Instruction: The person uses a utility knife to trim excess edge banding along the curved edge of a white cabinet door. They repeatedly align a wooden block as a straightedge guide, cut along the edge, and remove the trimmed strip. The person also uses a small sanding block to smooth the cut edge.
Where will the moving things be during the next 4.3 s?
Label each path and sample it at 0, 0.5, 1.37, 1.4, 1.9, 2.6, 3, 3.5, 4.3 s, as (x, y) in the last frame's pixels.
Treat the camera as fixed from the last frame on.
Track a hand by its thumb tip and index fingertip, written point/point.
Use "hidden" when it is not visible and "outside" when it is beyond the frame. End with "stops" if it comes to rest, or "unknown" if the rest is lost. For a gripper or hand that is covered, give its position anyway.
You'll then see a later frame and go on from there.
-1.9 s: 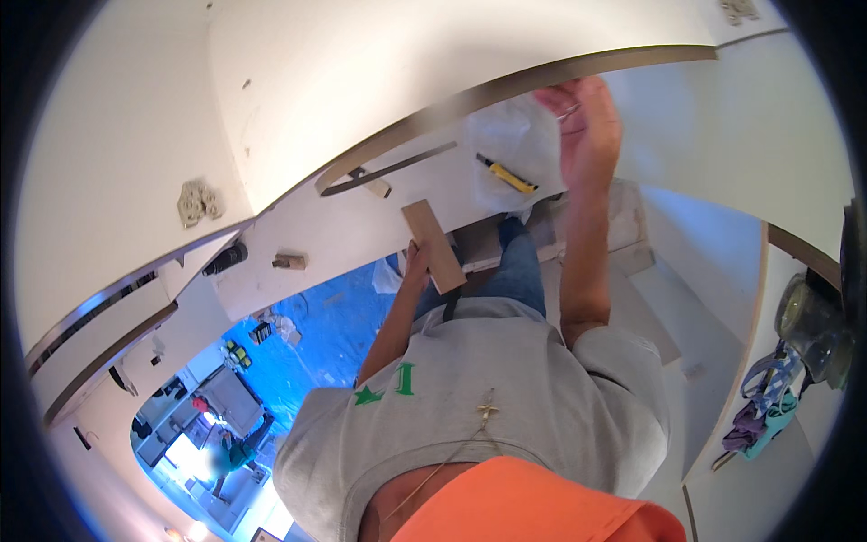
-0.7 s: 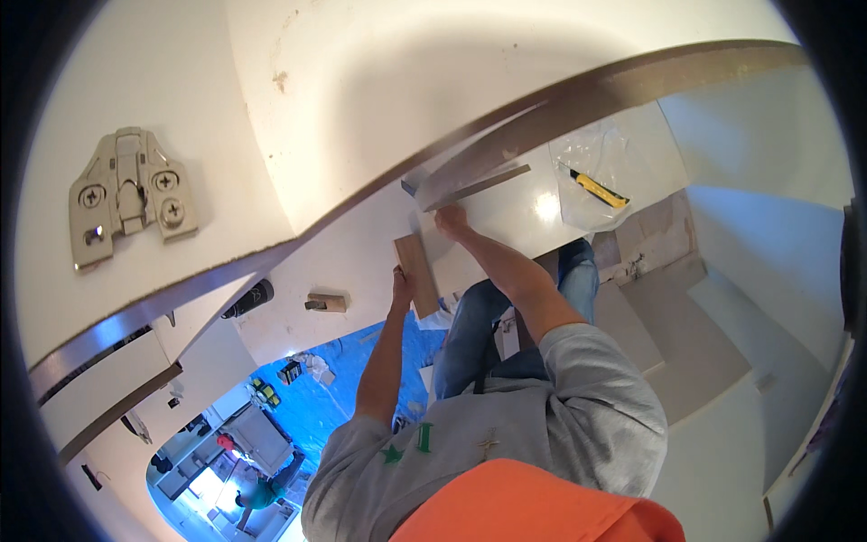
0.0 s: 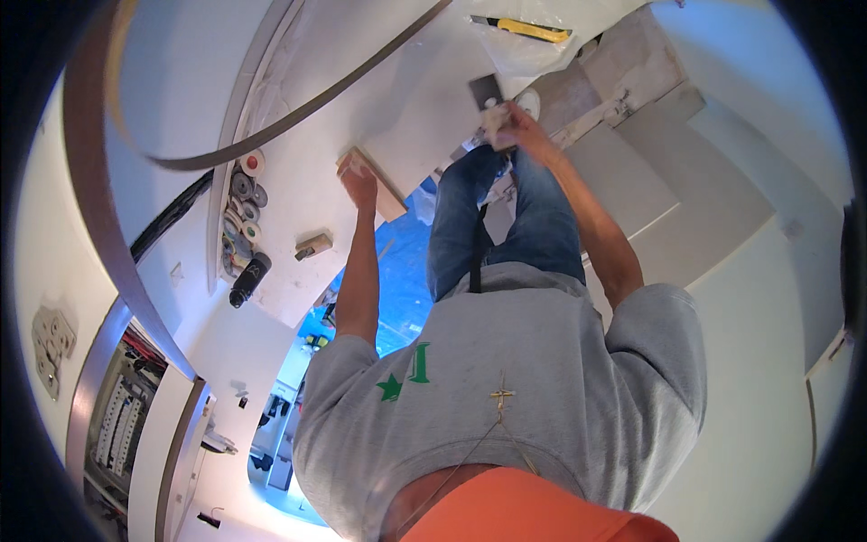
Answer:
flat metal blade with tape-wrapped handle: (492, 111) (524, 50) (554, 18) (549, 16) (398, 64) outside outside outside outside
long brown edge banding strip: (190, 163) (190, 163) (190, 163) (190, 163) (190, 163) (281, 174) (206, 230) (223, 200) (205, 103)
left hand: (369, 164)/(349, 157) (424, 144)/(377, 122) (415, 153)/(370, 128) (416, 151)/(371, 126) (406, 135)/(369, 115) (124, 180)/(95, 165) unknown
right hand: (497, 131)/(489, 107) (511, 70)/(511, 53) (522, 16)/outside (515, 19)/outside (385, 53)/(421, 1) (226, 46)/outside (159, 85)/outside (139, 88)/outside unknown

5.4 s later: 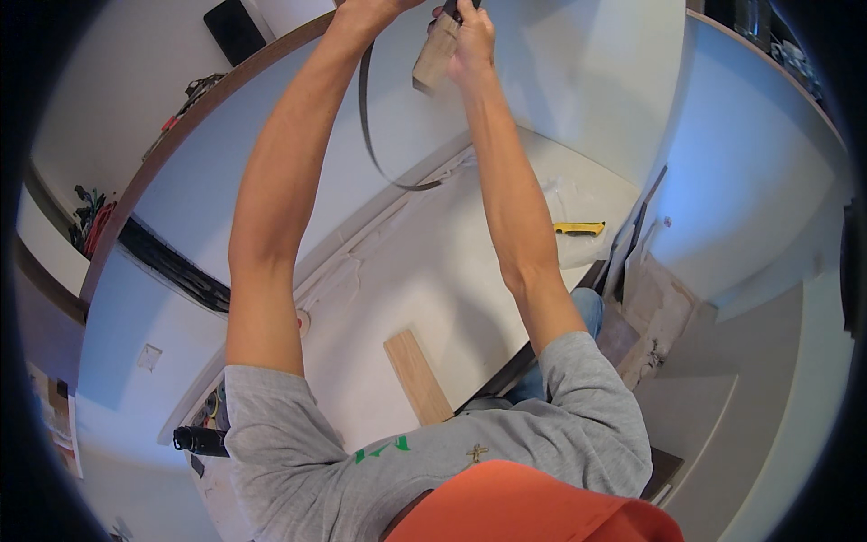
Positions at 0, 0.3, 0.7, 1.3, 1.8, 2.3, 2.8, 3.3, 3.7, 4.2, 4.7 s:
flat metal blade with tape-wrapped handle: (438, 47) (443, 48) (441, 48) (444, 49) (445, 51) (457, 49) (525, 216) (513, 259) (505, 272) (494, 281) (495, 282)
long brown edge banding strip: (366, 129) (360, 132) (374, 120) (393, 96) (385, 136) (396, 119) (399, 155) (392, 124) (376, 121) (393, 120) (417, 110)
right hand: outside/(451, 2) outside/(458, 0) outside outside outside outside (526, 171)/(520, 176) (510, 220)/(505, 224) (499, 239)/(496, 243) (491, 251)/(497, 243) (497, 255)/(509, 237)

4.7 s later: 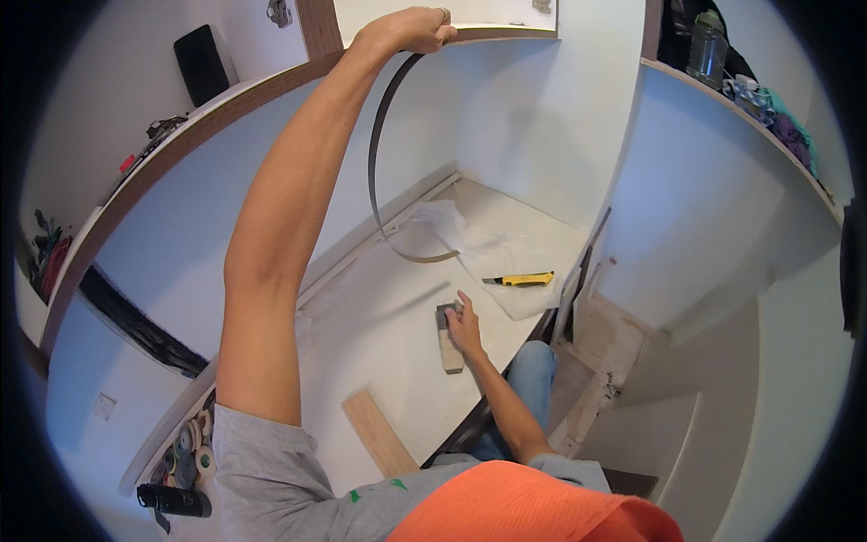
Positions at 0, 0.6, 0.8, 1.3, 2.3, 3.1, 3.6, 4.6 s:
long brown edge banding strip: (373, 169) (373, 174) (377, 168) (369, 175) (367, 185) (405, 197) (410, 191) (413, 195)
left hand: (448, 35)/(434, 35) (452, 32)/(435, 38) (451, 34)/(436, 37) (437, 24)/(433, 29) (448, 33)/(438, 30) (445, 4)/(423, 16) (445, 17)/(419, 13) (444, 49)/(441, 18)
right hand: (448, 311)/(459, 292) (458, 310)/(464, 294) (459, 311)/(464, 294) (458, 309)/(463, 294) (460, 307)/(462, 296) (459, 309)/(460, 299) (462, 315)/(460, 304) (452, 325)/(453, 313)

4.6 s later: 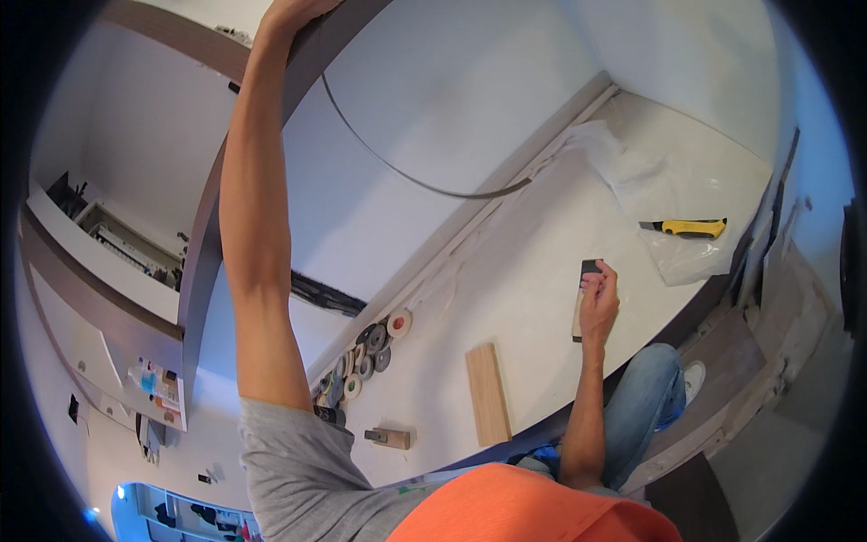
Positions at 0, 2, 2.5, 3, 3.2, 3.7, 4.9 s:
long brown edge banding strip: (386, 163) (421, 172) (402, 155) (369, 128) (365, 134) (381, 137) (381, 137)
right hand: (596, 280)/(599, 264) (714, 343)/(728, 323) (690, 319)/(695, 302) (639, 197)/(629, 184) (669, 213)/(663, 203) (741, 325)/(737, 313) (734, 304)/(728, 296)

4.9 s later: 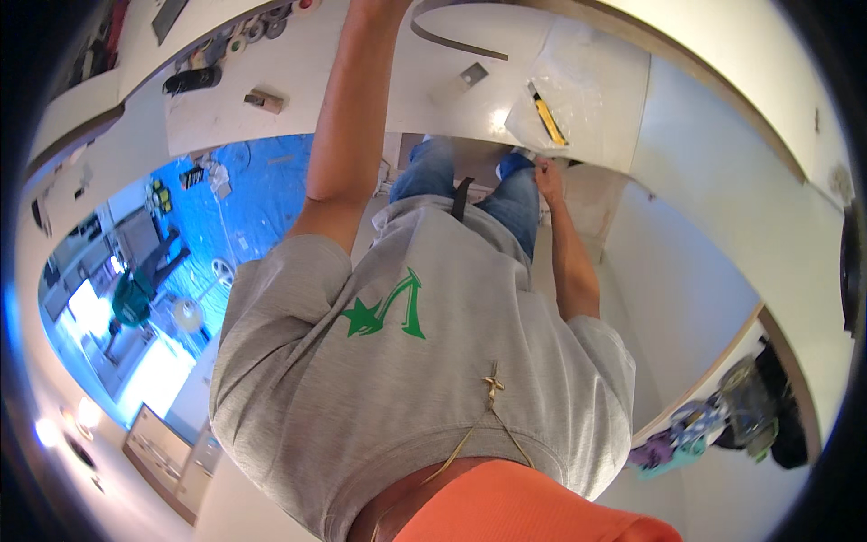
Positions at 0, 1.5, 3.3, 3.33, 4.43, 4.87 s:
light wooden block: hidden (349, 93) (584, 56) (588, 57) (699, 70) (682, 81)
yellow and black utility knife: (547, 118) (547, 118) (547, 118) (547, 118) (585, 129) (601, 134)
left hand: outside (373, 100)/(351, 91) (479, 32)/outside (488, 31)/outside (555, 3)/outside (559, 3)/outside
right hand: (534, 166)/(537, 158) (547, 158)/(551, 149) (645, 52)/(626, 42) (646, 52)/(627, 43) (536, 128)/(542, 114) (595, 145)/(603, 131)

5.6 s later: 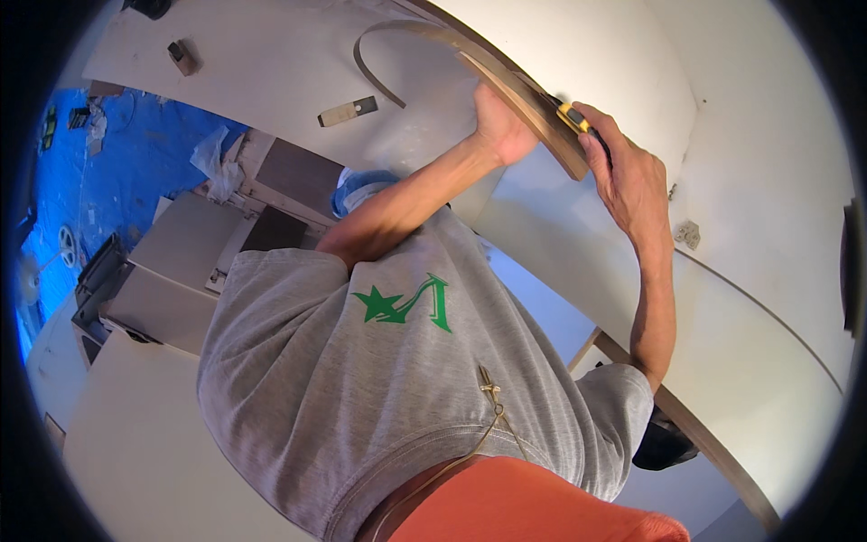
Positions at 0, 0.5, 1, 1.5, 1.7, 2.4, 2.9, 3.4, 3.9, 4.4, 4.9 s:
yellow and black utility knife: (574, 119) (547, 110) (553, 114) (561, 120) (561, 121) (567, 126) (577, 139) (587, 150) (600, 169) (562, 123) (535, 99)
left hand: (488, 62)/(539, 69) (497, 59)/(544, 67) (503, 63)/(544, 59) (499, 57)/(548, 52) (497, 57)/(546, 52) (494, 62)/(541, 56) (490, 64)/(538, 56) (489, 68)/(529, 62) (511, 78)/(526, 64) (491, 67)/(534, 58) (489, 64)/(534, 56)
right hand: (587, 138)/(584, 107) (581, 128)/(559, 88) (589, 138)/(562, 97) (597, 153)/(570, 112) (596, 151)/(571, 112) (601, 160)/(576, 119) (607, 168)/(582, 128) (613, 178)/(590, 140) (624, 198)/(608, 161) (598, 150)/(576, 112) (574, 131)/(555, 87)

